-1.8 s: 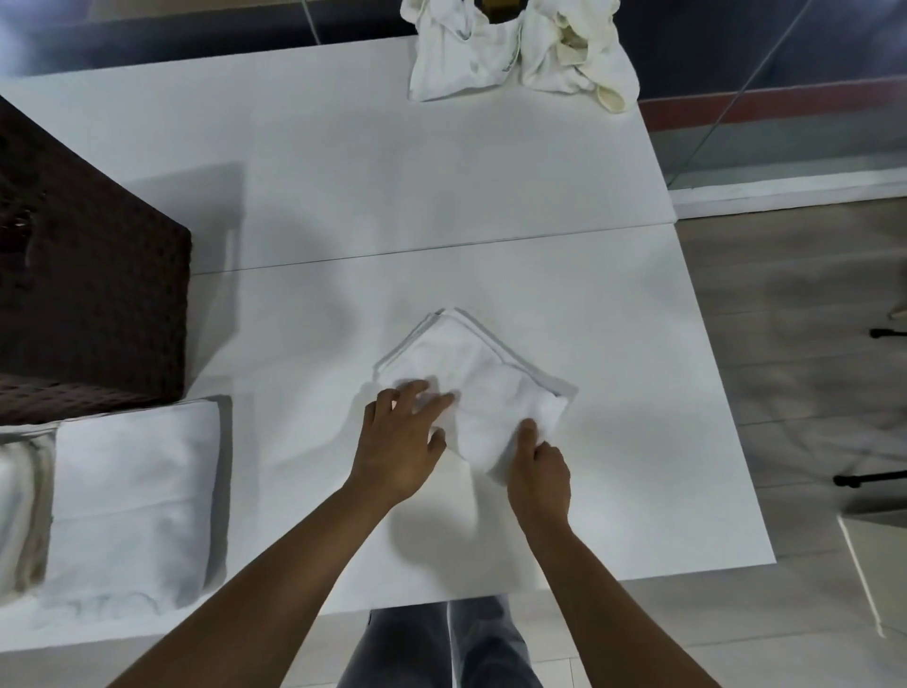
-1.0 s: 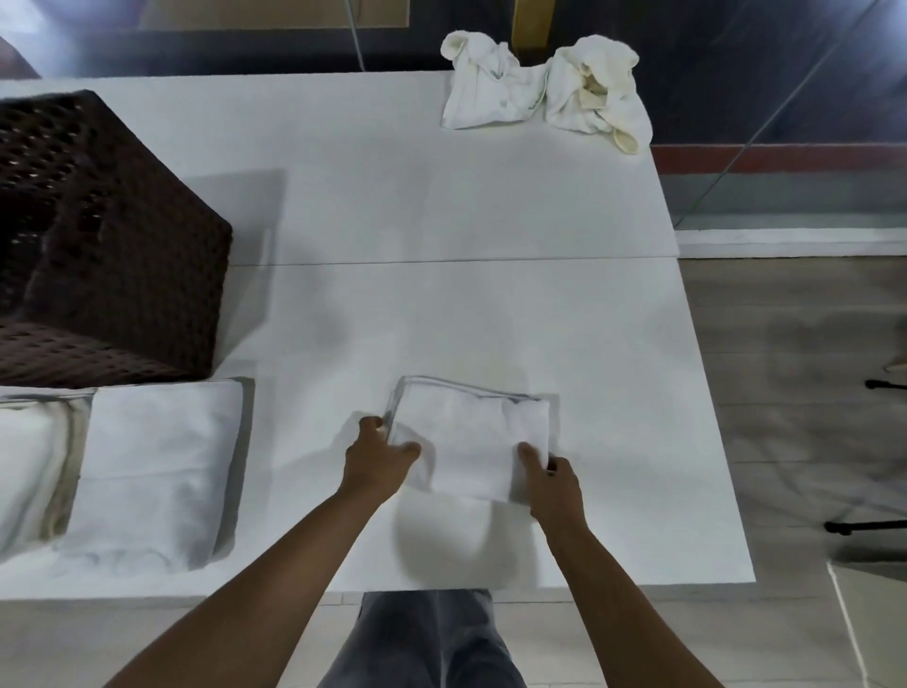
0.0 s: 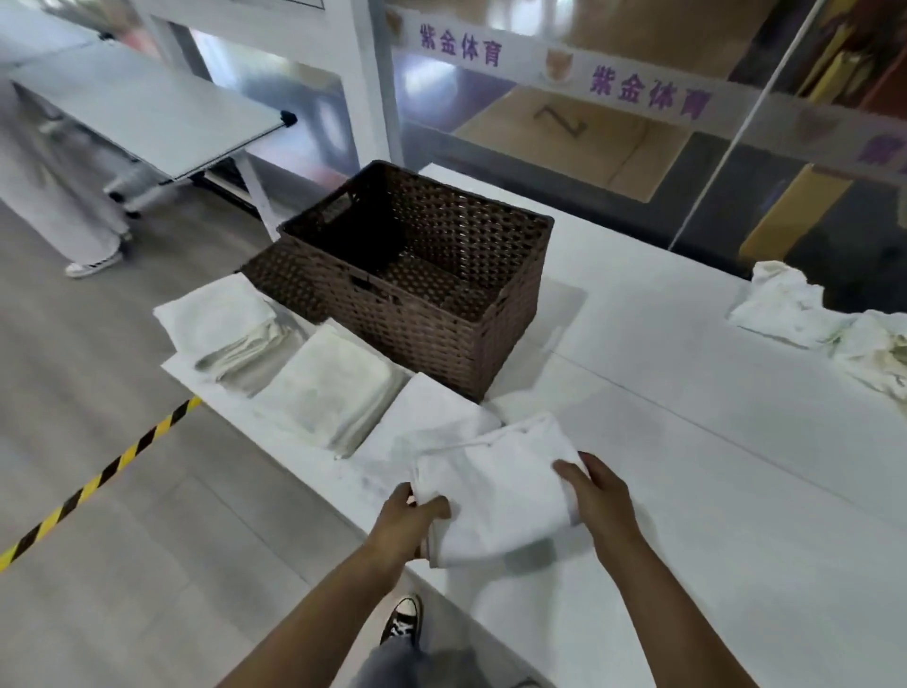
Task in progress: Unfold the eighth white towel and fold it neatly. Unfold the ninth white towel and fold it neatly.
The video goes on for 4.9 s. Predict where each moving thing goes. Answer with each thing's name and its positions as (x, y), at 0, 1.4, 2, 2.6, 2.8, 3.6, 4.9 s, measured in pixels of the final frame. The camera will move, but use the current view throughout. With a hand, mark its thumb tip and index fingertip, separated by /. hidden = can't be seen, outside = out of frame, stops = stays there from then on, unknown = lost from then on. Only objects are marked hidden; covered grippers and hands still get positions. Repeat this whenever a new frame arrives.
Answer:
white towel: (496, 489) (430, 440) (432, 424) stops
white towel with green lettering: (787, 308) (787, 308) (787, 308) (787, 308) (787, 308) (787, 308) (723, 398)
left hand: (450, 508)/(440, 494) (401, 492)/(413, 449) (433, 423)/(446, 396) (603, 413)/(625, 389) (664, 408)/(684, 385) (704, 394)/(703, 363) (688, 388)/(683, 363)
right hand: (557, 466)/(557, 461) (441, 442)/(454, 413) (486, 406)/(498, 383) (691, 459)/(723, 428) (756, 458)/(789, 427) (798, 365)/(808, 344) (712, 432)/(707, 416)

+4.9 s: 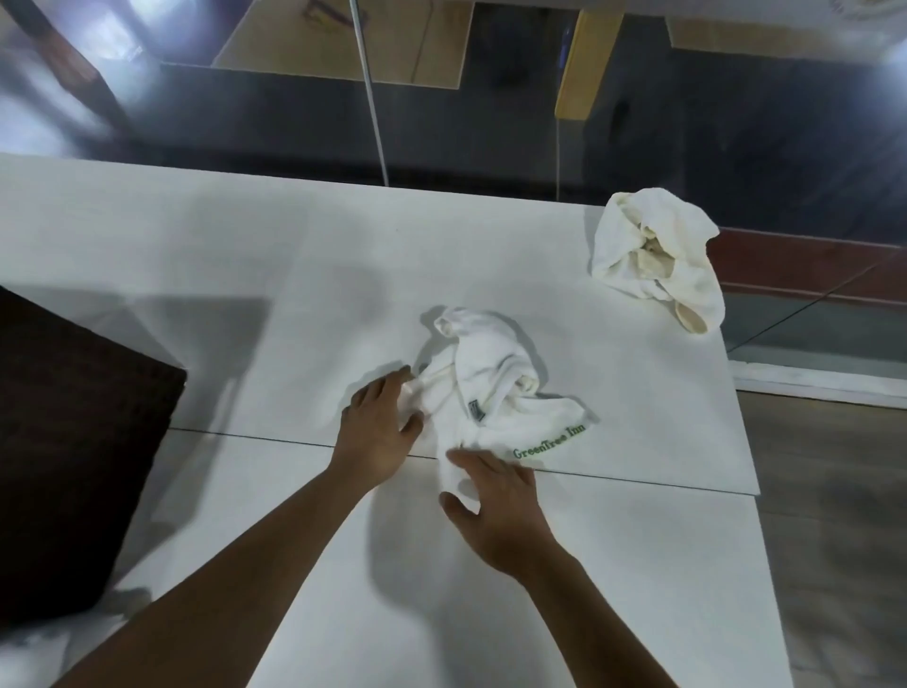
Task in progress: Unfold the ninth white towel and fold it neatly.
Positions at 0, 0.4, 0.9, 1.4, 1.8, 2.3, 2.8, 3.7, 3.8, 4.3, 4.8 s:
white towel with green lettering: (485, 386) (472, 406) (329, 565) (339, 562) (264, 546) (386, 590) (455, 408) (455, 547) (445, 563) (420, 599) (437, 598)
left hand: (417, 416)/(407, 376) (406, 445)/(408, 446) (168, 562)/(174, 584) unknown
right hand: (446, 493)/(447, 452) (491, 471)/(486, 459) (345, 595)/(351, 577) outside outside outside outside outside outside outside outside

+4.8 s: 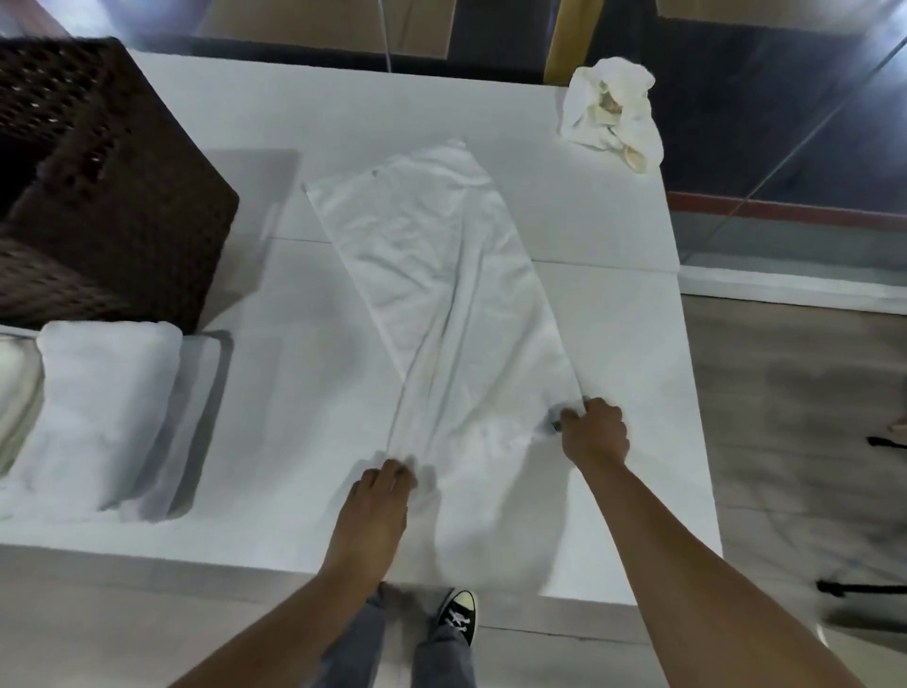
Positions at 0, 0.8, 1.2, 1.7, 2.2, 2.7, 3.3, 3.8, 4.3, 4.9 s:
white towel with green lettering: (442, 312) (449, 431) (425, 403) (425, 322) (433, 301) (433, 313) (417, 290) (421, 326) (424, 386) (406, 386)
left hand: (388, 534)/(406, 498) (339, 632)/(348, 621) (282, 533)/(286, 541) (291, 279)/(281, 263) (324, 206)/(318, 200) (343, 214)/(334, 211) (350, 367)/(350, 326) (328, 403)/(317, 366) (303, 460)/(297, 457) (291, 401)/(294, 392)
right hand: (569, 412)/(582, 405) (592, 587)/(597, 549) (602, 499)/(581, 483) (571, 263)/(572, 263) (534, 201)/(536, 202) (519, 213)/(521, 220) (510, 346)/(538, 322) (519, 396)/(541, 389) (545, 471)/(568, 443) (537, 390)/(539, 388)

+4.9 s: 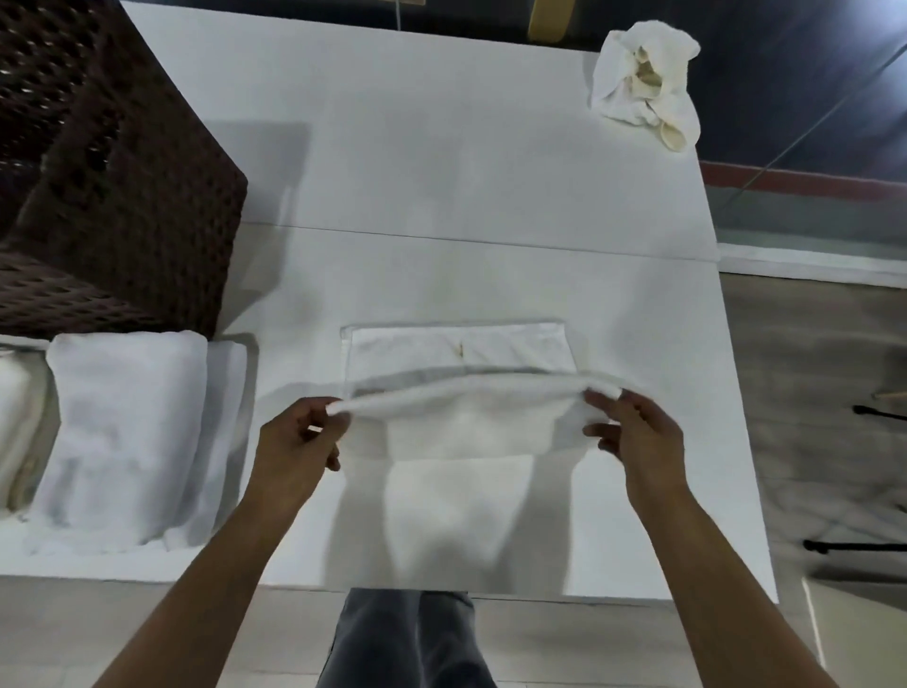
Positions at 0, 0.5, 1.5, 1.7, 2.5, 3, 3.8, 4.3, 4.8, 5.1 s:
white towel with green lettering: (465, 397) (458, 372) (448, 368) (475, 371) (490, 380) (483, 390) (333, 454) (146, 465) (27, 459) outside
left hand: (344, 418)/(347, 409) (348, 320)/(342, 328) (361, 347)/(349, 340) (440, 349)/(432, 334) (461, 394)/(442, 367) (459, 417)/(451, 394) (222, 478)/(181, 438) outside outside outside
right hand: (603, 398)/(603, 396) (577, 312)/(577, 322) (523, 405)/(524, 381) (529, 423)/(533, 394) (540, 398)/(558, 374) (533, 427)/(558, 392) (317, 462)/(332, 418) (2, 458)/(25, 438) outside outside

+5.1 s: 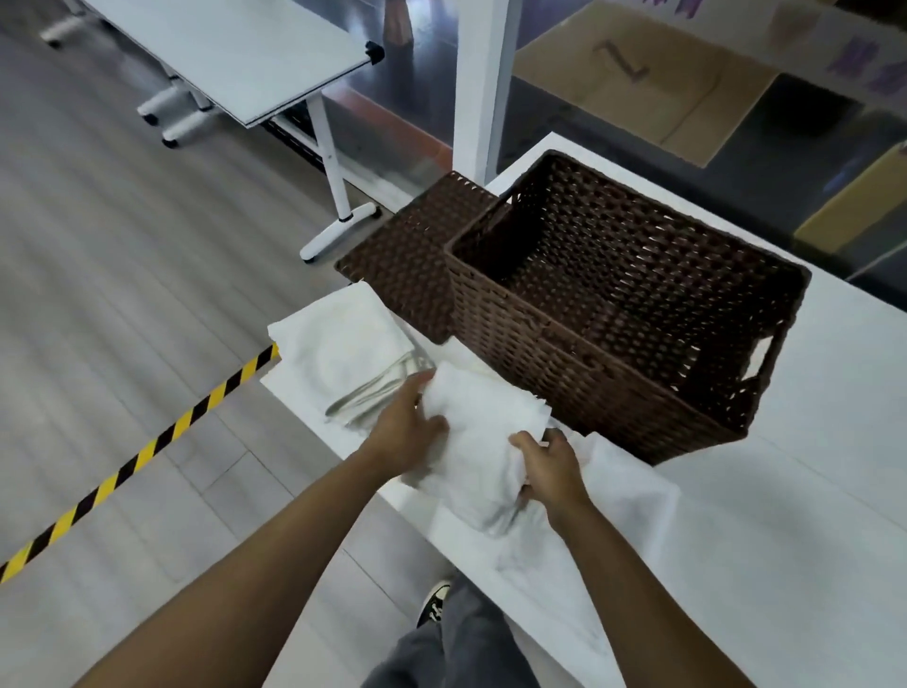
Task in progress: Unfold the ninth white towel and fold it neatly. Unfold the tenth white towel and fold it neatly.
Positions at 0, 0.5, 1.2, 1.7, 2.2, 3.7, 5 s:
white towel with green lettering: (479, 443) (481, 445) (469, 413) stops
left hand: (444, 418)/(433, 374) (440, 445)/(457, 397) (560, 486)/(578, 446) (893, 675)/outside outside outside outside
right hand: (510, 434)/(519, 429) (498, 477)/(514, 430) (617, 502)/(644, 454) outside outside outside outside

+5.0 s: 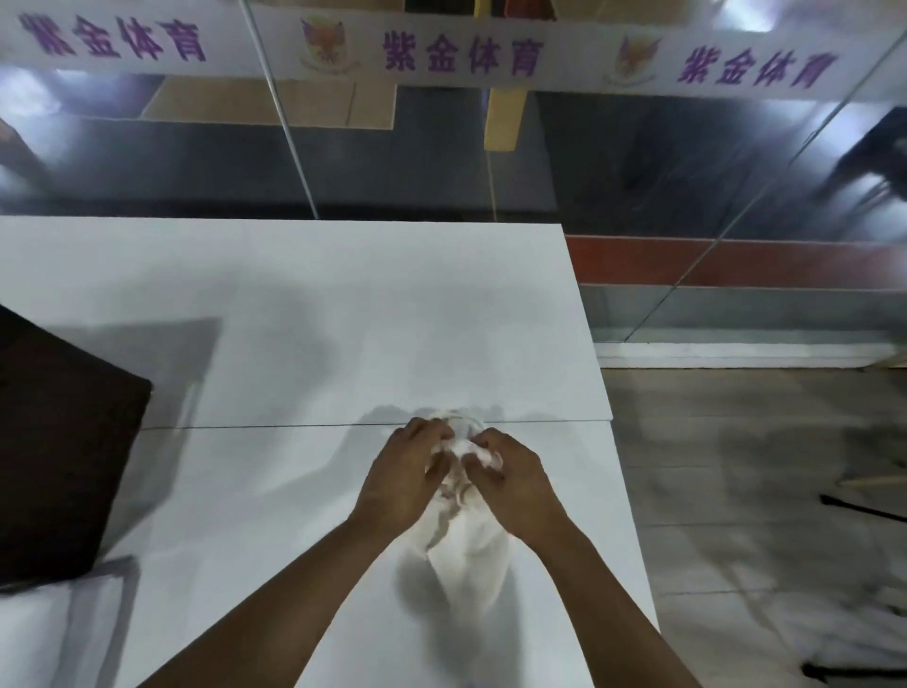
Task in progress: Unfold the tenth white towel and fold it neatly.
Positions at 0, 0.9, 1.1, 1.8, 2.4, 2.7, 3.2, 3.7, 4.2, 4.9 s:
cream-white towel: (463, 511) (289, 669) outside outside (346, 426) (339, 130) (316, 104) (299, 602) outside outside
left hand: (448, 456)/(454, 444) (100, 548)/(145, 557) outside outside (0, 115)/(19, 120) outside outside outside outside outside
right hand: (470, 461)/(465, 457) (423, 562)/(346, 554) (423, 518)/(313, 560) unknown

